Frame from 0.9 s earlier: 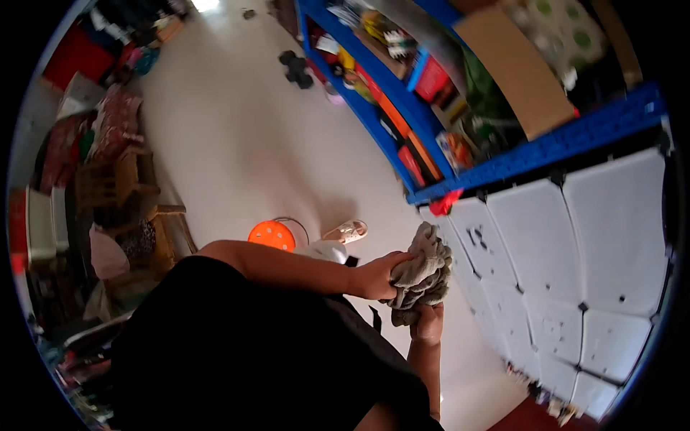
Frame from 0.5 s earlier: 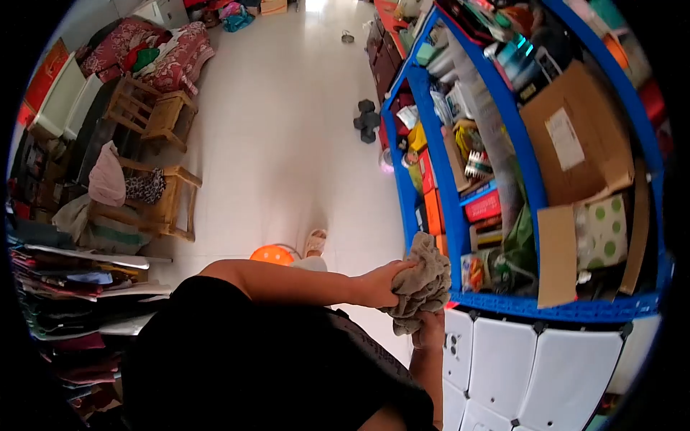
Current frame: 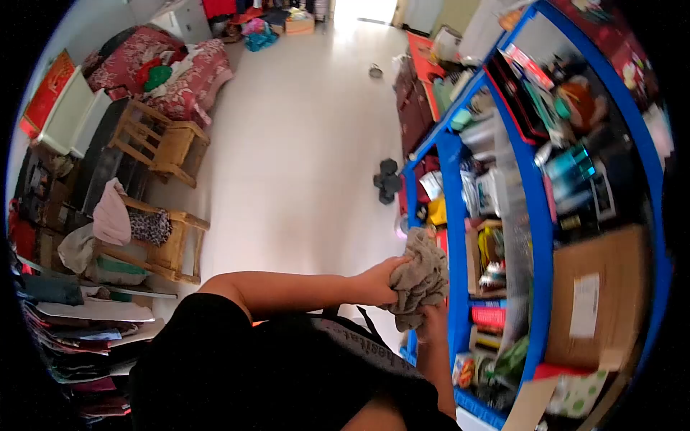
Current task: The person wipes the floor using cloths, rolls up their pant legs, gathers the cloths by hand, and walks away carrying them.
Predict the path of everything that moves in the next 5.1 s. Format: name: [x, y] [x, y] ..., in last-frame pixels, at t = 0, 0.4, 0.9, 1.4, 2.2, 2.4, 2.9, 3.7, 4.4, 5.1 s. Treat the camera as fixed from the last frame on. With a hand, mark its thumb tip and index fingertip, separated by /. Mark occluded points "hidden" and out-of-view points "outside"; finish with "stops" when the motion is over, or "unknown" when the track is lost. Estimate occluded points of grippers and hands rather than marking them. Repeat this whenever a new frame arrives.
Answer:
gray-beige cloth: [412, 274] [390, 229] [324, 64] [341, 10] outside outside outside outside [418, 18] [427, 37]
gray-beige cloth: [426, 293] [410, 242] [341, 76] [353, 18] outside outside outside outside [417, 26] [424, 41]
left hand: [399, 299]/[410, 260] [390, 258]/[388, 219] [330, 76]/[326, 63] [343, 14]/[343, 10] outside outside outside outside [412, 15]/[418, 19] [421, 35]/[426, 37]
right hand: [418, 305]/[423, 283] [406, 256]/[404, 232] [344, 80]/[338, 72] [354, 19]/[350, 16] outside outside outside outside [414, 23]/[416, 28] [422, 38]/[426, 44]

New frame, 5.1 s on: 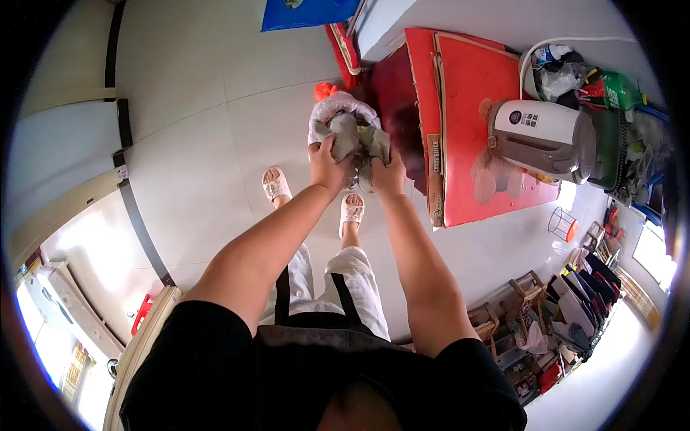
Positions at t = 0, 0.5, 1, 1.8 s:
gray-beige cloth: [343, 137] [343, 132] [228, 149] [78, 149]
gray-beige cloth: [373, 151] [376, 148] [390, 148] outside
left hand: [350, 162]/[336, 138] [351, 157]/[342, 133] [223, 151]/[211, 136] [73, 156]/[73, 153]
right hand: [376, 161]/[384, 144] [379, 151]/[388, 136] [402, 151]/[413, 134] outside

